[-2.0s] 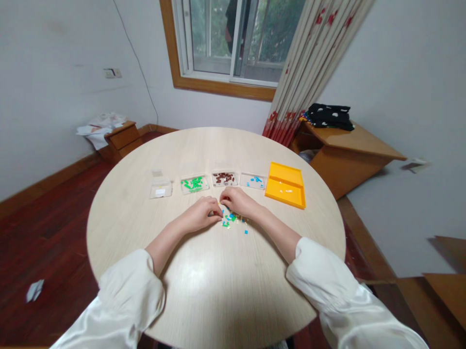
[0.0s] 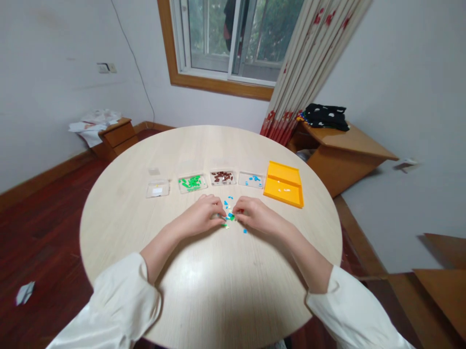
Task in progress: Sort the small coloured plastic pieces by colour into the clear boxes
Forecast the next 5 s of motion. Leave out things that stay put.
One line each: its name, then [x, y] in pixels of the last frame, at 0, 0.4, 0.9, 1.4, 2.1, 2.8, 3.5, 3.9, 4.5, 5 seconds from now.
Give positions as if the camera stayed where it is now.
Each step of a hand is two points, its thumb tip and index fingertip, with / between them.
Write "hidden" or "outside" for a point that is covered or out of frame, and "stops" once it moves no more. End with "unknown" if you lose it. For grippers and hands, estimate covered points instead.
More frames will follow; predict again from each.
small green plastic piece: hidden hidden hidden hidden hidden hidden [229, 215] [208, 175] hidden hidden
left hand: [226, 222]/[227, 221] [225, 225]/[226, 228] [219, 200]/[221, 200] [213, 191]/[212, 194] [191, 183]/[196, 180] [182, 186]/[188, 188] [180, 185]/[185, 187] [175, 184]/[181, 186] stops
right hand: [238, 215]/[233, 218] [234, 218]/[230, 222] [233, 217]/[228, 221] [227, 221]/[226, 225] [228, 220]/[227, 226] [230, 219]/[229, 223] [231, 214]/[229, 218] [207, 178]/[203, 180] [223, 188]/[219, 191] [241, 208]/[239, 208]

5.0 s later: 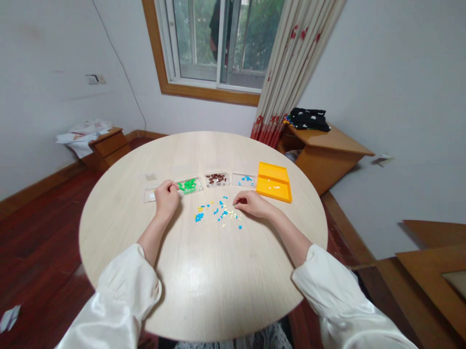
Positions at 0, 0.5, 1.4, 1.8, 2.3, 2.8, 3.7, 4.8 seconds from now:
left hand: [173, 189]/[178, 190] [171, 189]/[177, 191] [181, 206]/[186, 209] [179, 205]/[185, 207] [186, 197]/[192, 199] stops
right hand: [236, 206]/[233, 206] [194, 180]/[190, 181] [238, 200]/[233, 199] [225, 200]/[219, 195] [229, 191]/[230, 193] [244, 179]/[247, 181] [249, 173]/[248, 182] [250, 178]/[252, 174]

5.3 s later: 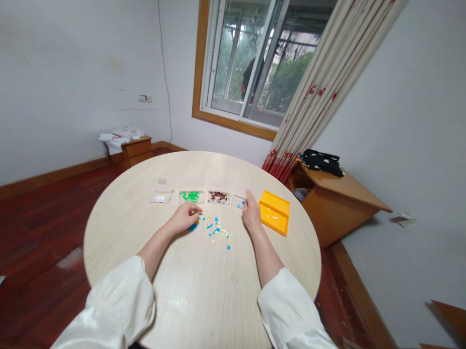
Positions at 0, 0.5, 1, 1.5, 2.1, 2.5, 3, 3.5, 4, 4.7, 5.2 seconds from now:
clear box of blue pieces: [240, 203] [244, 208] [235, 219] stops
left hand: [197, 215]/[201, 214] [201, 219]/[203, 221] [203, 218]/[203, 221] [202, 207]/[199, 207] [199, 211]/[198, 208] [198, 209]/[195, 207] [198, 210]/[196, 207] [206, 213]/[203, 211] [206, 214]/[203, 212] [202, 213]/[201, 210] [186, 208]/[181, 202]
right hand: [247, 203]/[244, 191] [237, 210]/[233, 209] [215, 220]/[213, 220] [216, 221]/[210, 221] [230, 207]/[227, 197] [236, 208]/[232, 202] [229, 211]/[225, 208] [202, 221]/[202, 219] [206, 219]/[203, 221] [237, 211]/[230, 210] [217, 223]/[212, 222]

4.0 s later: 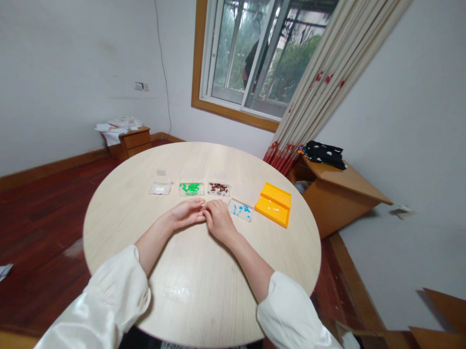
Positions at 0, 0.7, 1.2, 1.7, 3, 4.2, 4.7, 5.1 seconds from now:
left hand: [206, 205]/[202, 204] [201, 205]/[200, 202] [185, 199]/[179, 194] [203, 212]/[204, 210] [197, 203]/[198, 196] [194, 205]/[194, 199] [207, 220]/[209, 220] [208, 216]/[211, 219]
right hand: [206, 211]/[203, 213] [237, 203]/[230, 202] [217, 214]/[212, 214] [222, 208]/[218, 210] [233, 199]/[232, 204] [218, 210]/[216, 212] [238, 199]/[233, 199] [236, 198]/[232, 198]

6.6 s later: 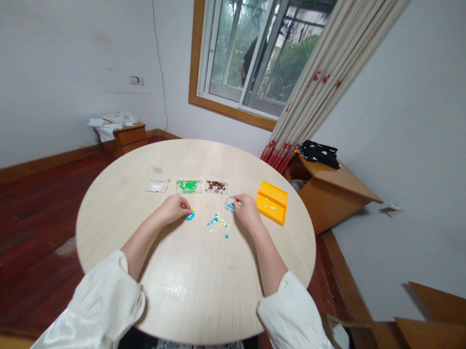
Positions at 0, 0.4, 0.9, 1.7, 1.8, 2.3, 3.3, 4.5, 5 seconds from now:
small blue plastic piece: hidden hidden [206, 203] [234, 197] hidden hidden hidden hidden hidden
left hand: [191, 213]/[190, 214] [193, 214]/[194, 215] [207, 204]/[203, 210] [199, 217]/[192, 217] [197, 216]/[193, 218] [210, 207]/[208, 210] [196, 212]/[188, 213] [207, 204]/[203, 209] [196, 222]/[191, 219]
right hand: [236, 202]/[230, 198] [231, 202]/[225, 199] [207, 209]/[204, 201] [235, 195]/[232, 199] [236, 195]/[232, 199] [218, 201]/[215, 199] [240, 200]/[236, 198] [217, 202]/[214, 203] [238, 198]/[236, 203]

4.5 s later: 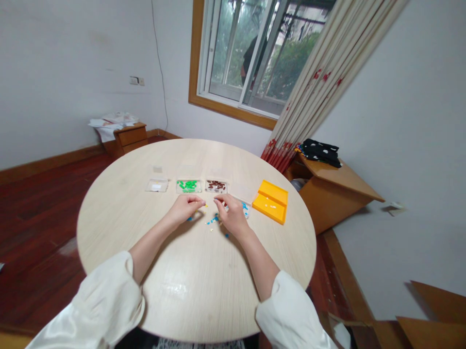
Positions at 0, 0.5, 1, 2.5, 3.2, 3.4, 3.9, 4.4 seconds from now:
small yellow plastic piece: hidden hidden hidden [200, 214] hidden hidden hidden [208, 203]
left hand: [207, 203]/[202, 209] [196, 222]/[191, 219] [202, 212]/[202, 214] [201, 195]/[213, 202] [198, 194]/[209, 200] [201, 197]/[208, 203] [207, 206]/[207, 207] [207, 205]/[205, 203]
right hand: [216, 201]/[213, 202] [237, 197]/[236, 203] [227, 198]/[223, 201] [205, 212]/[199, 211] [198, 215]/[193, 217] [204, 210]/[199, 213] [210, 205]/[205, 208] [209, 204]/[205, 205]

